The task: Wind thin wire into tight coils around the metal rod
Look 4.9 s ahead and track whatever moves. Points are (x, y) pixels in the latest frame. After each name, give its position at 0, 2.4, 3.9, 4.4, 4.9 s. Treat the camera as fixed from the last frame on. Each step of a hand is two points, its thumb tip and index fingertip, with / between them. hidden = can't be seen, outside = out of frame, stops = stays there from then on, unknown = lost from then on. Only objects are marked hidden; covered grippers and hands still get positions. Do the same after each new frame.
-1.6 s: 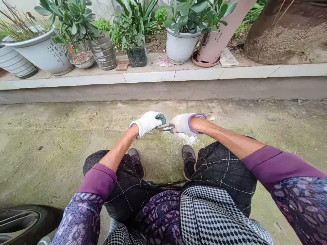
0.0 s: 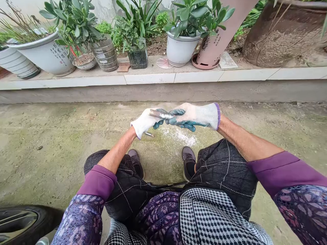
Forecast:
thick metal rod with wire coil: (173, 118) (173, 106) (151, 121) (144, 117) (156, 123)
left hand: (162, 119)/(165, 119) (161, 114)/(162, 115) (155, 95)/(159, 105) (155, 117)/(157, 110) (160, 132)/(160, 130)
right hand: (167, 125)/(170, 125) (168, 112)/(171, 112) unknown

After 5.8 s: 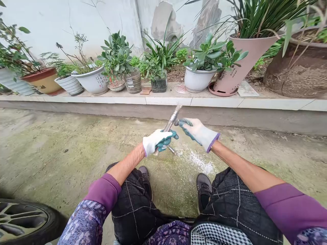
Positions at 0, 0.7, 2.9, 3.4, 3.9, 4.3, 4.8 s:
thick metal rod with wire coil: (168, 128) (170, 135) (185, 154) (168, 139) (172, 142) (163, 131) (174, 138)
left hand: (175, 135)/(175, 139) (174, 145)/(174, 146) (174, 154)/(177, 154) (160, 140)/(162, 140) (166, 144)/(168, 146) (162, 136)/(163, 136) (171, 145)/(175, 145)
right hand: (177, 124)/(181, 127) (183, 135)/(180, 139) (185, 141)/(185, 146) (180, 143)/(181, 144) unknown

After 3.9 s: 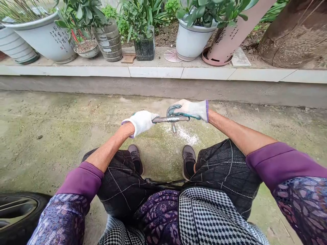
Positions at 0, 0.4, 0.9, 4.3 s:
thick metal rod with wire coil: (160, 120) (150, 109) (163, 116) (159, 108)
left hand: (154, 123)/(156, 124) (150, 115)/(151, 114) (160, 124)/(164, 123) (164, 113)/(163, 113)

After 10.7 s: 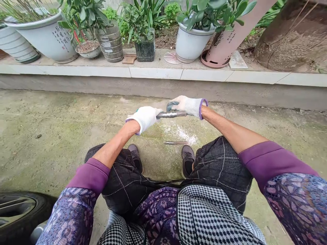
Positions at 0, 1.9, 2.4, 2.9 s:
thick metal rod with wire coil: (160, 116) (151, 105) (158, 120) (147, 104)
left hand: (157, 118)/(158, 117) (150, 109)/(151, 107) (156, 121)/(159, 122) (149, 108)/(150, 108)
right hand: (172, 110)/(168, 113) (163, 115)/(162, 119) unknown

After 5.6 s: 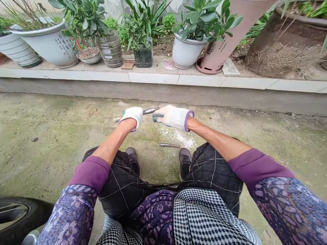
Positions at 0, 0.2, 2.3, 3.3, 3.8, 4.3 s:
thick metal rod with wire coil: (137, 114) (148, 122) (143, 119) (147, 92) (158, 80) (161, 87)
left hand: (142, 122)/(142, 119) (146, 124)/(148, 124) (146, 123)/(148, 121) (145, 81)/(150, 83) (156, 81)/(156, 82) (161, 82)/(161, 86)
right hand: (156, 120)/(156, 121) (163, 109)/(162, 112) (162, 115)/(160, 116) (161, 101)/(157, 95) (168, 95)/(165, 85) (175, 97)/(171, 88)

